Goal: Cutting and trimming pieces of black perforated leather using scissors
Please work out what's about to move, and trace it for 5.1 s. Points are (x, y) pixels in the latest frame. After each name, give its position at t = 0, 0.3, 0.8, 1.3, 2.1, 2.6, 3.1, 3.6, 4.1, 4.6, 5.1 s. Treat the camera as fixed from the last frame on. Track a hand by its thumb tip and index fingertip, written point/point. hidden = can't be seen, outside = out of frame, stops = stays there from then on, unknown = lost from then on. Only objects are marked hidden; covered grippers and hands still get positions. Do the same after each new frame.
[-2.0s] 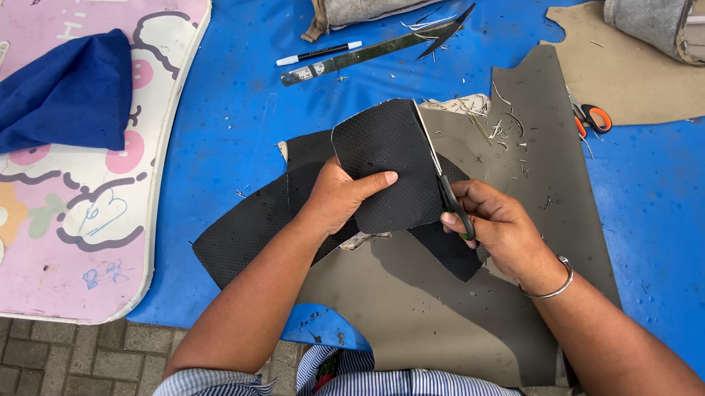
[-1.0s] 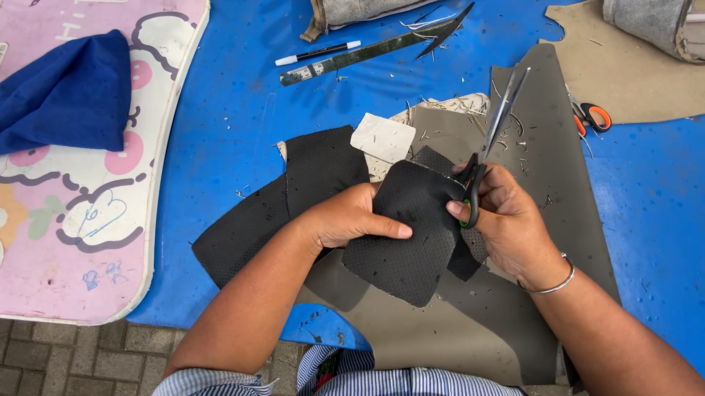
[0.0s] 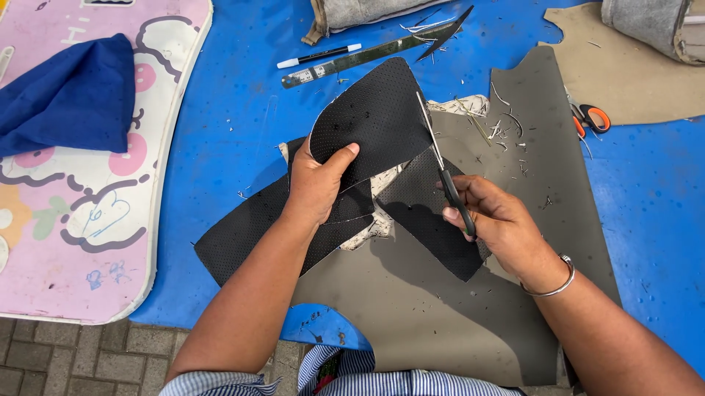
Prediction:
black perforated leather piece with rounded corners: (372, 123) (378, 127) (378, 132) (382, 136) (391, 146) (399, 154) (404, 162) (421, 211) (419, 181) (352, 126) (354, 128)
scissors with black and green handles: (442, 167) (450, 163) (449, 164) (446, 165) (450, 164) (455, 162) (458, 158) (496, 155) (494, 157) (431, 179) (431, 180)
left hand: (359, 143)/(345, 126) (358, 148)/(349, 133) (355, 149)/(348, 134) (361, 151)/(354, 136) (369, 161)/(365, 142) (373, 167)/(370, 140) (376, 173)/(375, 143) (392, 205)/(406, 182) (426, 213)/(428, 174) (354, 142)/(336, 121) (356, 141)/(339, 120)
right hand: (444, 212)/(441, 189) (452, 206)/(446, 188) (450, 209)/(449, 188) (444, 206)/(442, 188) (449, 207)/(446, 189) (452, 204)/(451, 187) (456, 199)/(454, 185) (458, 194)/(482, 152) (453, 198)/(470, 165) (437, 223)/(435, 195) (433, 221)/(430, 203)

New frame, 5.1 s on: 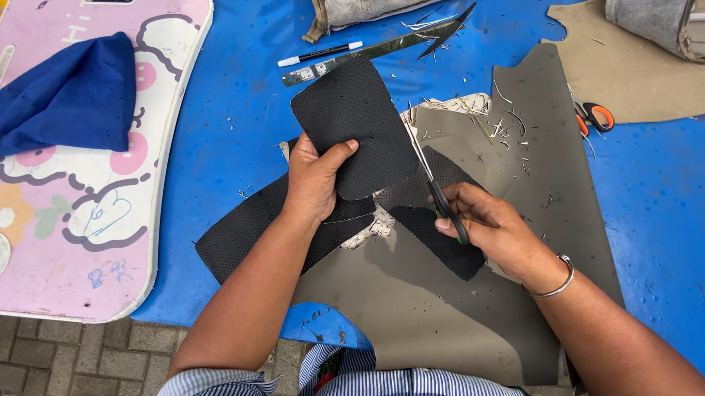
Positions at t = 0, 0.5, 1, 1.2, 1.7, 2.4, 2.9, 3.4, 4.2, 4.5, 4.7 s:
black perforated leather piece with rounded corners: (355, 126) (355, 129) (365, 136) (368, 138) (375, 144) (387, 155) (393, 166) (401, 188) (372, 151) (371, 157) (370, 150)
scissors with black and green handles: (432, 179) (430, 180) (431, 179) (431, 179) (436, 177) (441, 171) (445, 169) (472, 157) (458, 154) (435, 172) (441, 167)
left hand: (357, 140)/(339, 119) (357, 139)/(341, 120) (364, 146)/(350, 125) (368, 149)/(357, 130) (375, 155)/(363, 134) (385, 165)/(375, 145) (390, 176)/(385, 154) (396, 194)/(393, 172) (366, 153)/(358, 127) (361, 146)/(350, 124) (354, 146)/(350, 128)
right hand: (434, 220)/(431, 202) (435, 222)/(433, 202) (434, 219)/(433, 200) (434, 220)/(432, 200) (436, 217)/(434, 198) (439, 210)/(437, 194) (440, 211)/(439, 192) (449, 201)/(453, 173) (452, 198)/(456, 173) (444, 211)/(441, 188) (447, 207)/(445, 186)

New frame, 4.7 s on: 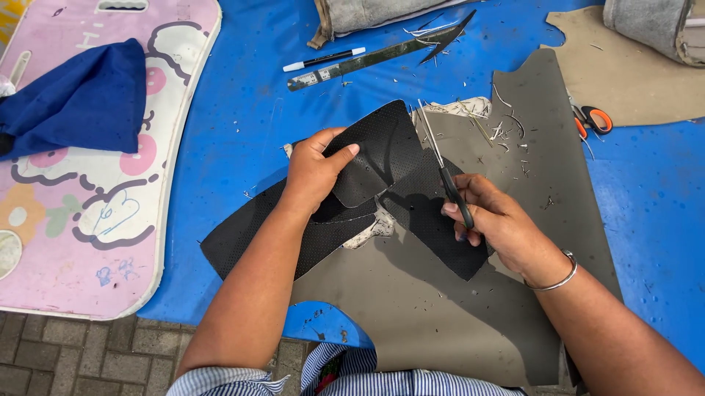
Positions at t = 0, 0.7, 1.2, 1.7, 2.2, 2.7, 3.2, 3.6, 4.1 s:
black perforated leather piece with rounded corners: (372, 152) (362, 141) (366, 141) (370, 116) (361, 129) (373, 149) (368, 140) (372, 140) (376, 144)
scissors with black and green handles: (442, 167) (435, 173) (434, 175) (424, 156) (419, 164) (428, 169) (426, 177) (431, 175) (434, 173)
left hand: (357, 147)/(353, 130) (338, 133)/(331, 117) (349, 134)/(343, 118) (357, 107)/(347, 88) (346, 120)/(336, 103) (359, 130)/(356, 112) (353, 122)/(350, 107) (358, 124)/(355, 112) (360, 126)/(357, 116)
right hand: (447, 206)/(445, 187) (446, 212)/(446, 189) (442, 214)/(442, 195) (427, 195)/(422, 183) (423, 200)/(416, 191) (431, 205)/(424, 195) (426, 214)/(423, 201) (428, 215)/(427, 199) (432, 213)/(430, 196)

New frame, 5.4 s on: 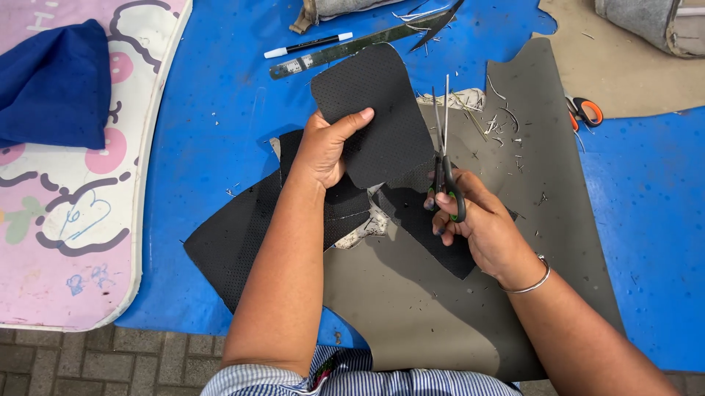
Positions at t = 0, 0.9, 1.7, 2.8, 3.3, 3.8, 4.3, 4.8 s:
black perforated leather piece with rounded corners: (373, 113) (357, 114) (373, 127) (393, 168) (419, 166) (362, 112) (370, 110) (376, 114)
scissors with black and green handles: (443, 155) (422, 172) (426, 169) (458, 152) (525, 143) (445, 156) (431, 165) (437, 162)
left hand: (373, 111)/(362, 91) (366, 112)/(351, 90) (379, 127)/(368, 102) (396, 173)/(398, 143) (342, 107)/(403, 129) (358, 105)/(344, 90) (355, 105)/(341, 87) (357, 107)/(347, 95)
right hand: (438, 193)/(435, 183) (423, 215)/(420, 197) (423, 211)/(420, 194) (447, 192)/(448, 175) (477, 171)/(496, 153) (441, 192)/(441, 175) (432, 202)/(428, 187) (437, 199)/(432, 186)

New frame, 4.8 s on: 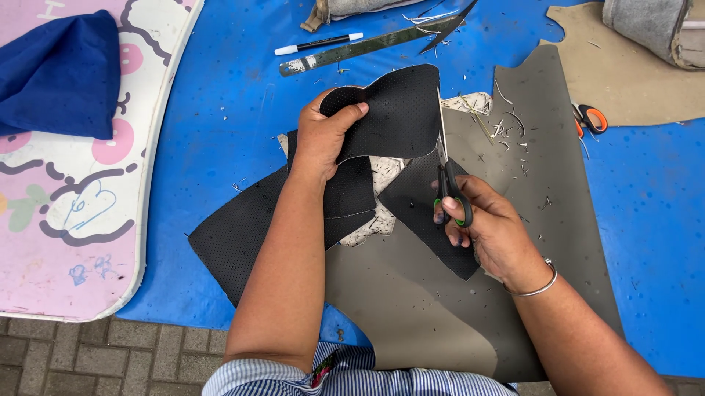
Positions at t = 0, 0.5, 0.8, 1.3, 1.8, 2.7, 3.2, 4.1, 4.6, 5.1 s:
black perforated leather piece with rounded corners: (386, 113) (392, 117) (397, 123) (399, 134) (379, 105) (390, 118) (410, 186) (377, 94) (365, 93) (382, 108)
scissors with black and green handles: (445, 163) (451, 159) (453, 157) (457, 157) (442, 165) (456, 157) (514, 144) (464, 151) (432, 167) (439, 163)
left hand: (367, 106)/(357, 93) (372, 109)/(363, 96) (377, 116)/(368, 100) (381, 123)/(374, 106) (362, 102)/(348, 86) (371, 114)/(360, 93) (396, 166)/(401, 142) (386, 114)/(371, 87) (369, 108)/(356, 83) (383, 125)/(374, 99)
right hand: (444, 199)/(439, 186) (447, 195)/(443, 183) (449, 193)/(443, 183) (449, 193)/(445, 179) (442, 200)/(434, 189) (454, 192)/(446, 183) (468, 183)/(496, 146) (458, 189)/(456, 169) (436, 211)/(433, 189) (439, 207)/(437, 185)

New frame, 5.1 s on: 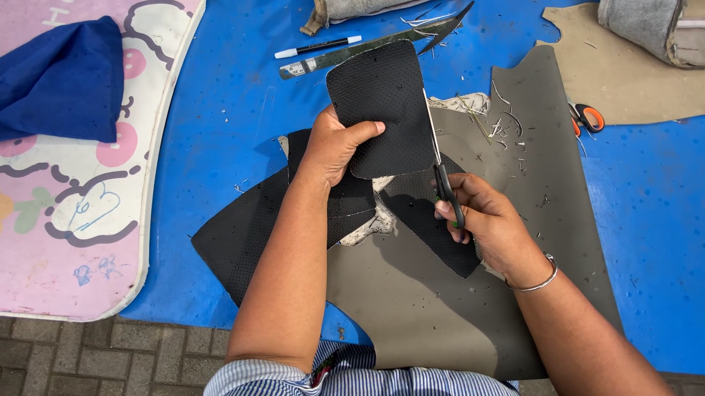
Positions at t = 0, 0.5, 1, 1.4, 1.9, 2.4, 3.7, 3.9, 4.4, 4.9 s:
black perforated leather piece with rounded corners: (381, 109) (395, 126) (405, 141) (409, 147) (414, 189) (443, 163) (386, 113) (390, 115) (402, 132) (409, 145)
scissors with black and green handles: (438, 163) (449, 159) (457, 154) (460, 155) (508, 142) (546, 145) (450, 156) (451, 157) (460, 153) (471, 147)
left hand: (382, 126)/(374, 100) (391, 142)/(386, 115) (400, 152)/(399, 123) (398, 158)/(397, 131) (403, 198)/(413, 167) (427, 168)/(427, 140) (363, 109)/(349, 84) (372, 112)/(359, 88) (392, 124)/(383, 101) (392, 131)/(389, 111)
right hand: (438, 206)/(436, 185) (448, 198)/(445, 181) (451, 193)/(450, 177) (453, 194)/(453, 176) (466, 182)/(488, 148) (489, 162)/(508, 149) (448, 197)/(446, 179) (445, 199)/(447, 179) (454, 193)/(453, 176) (462, 186)/(462, 168)

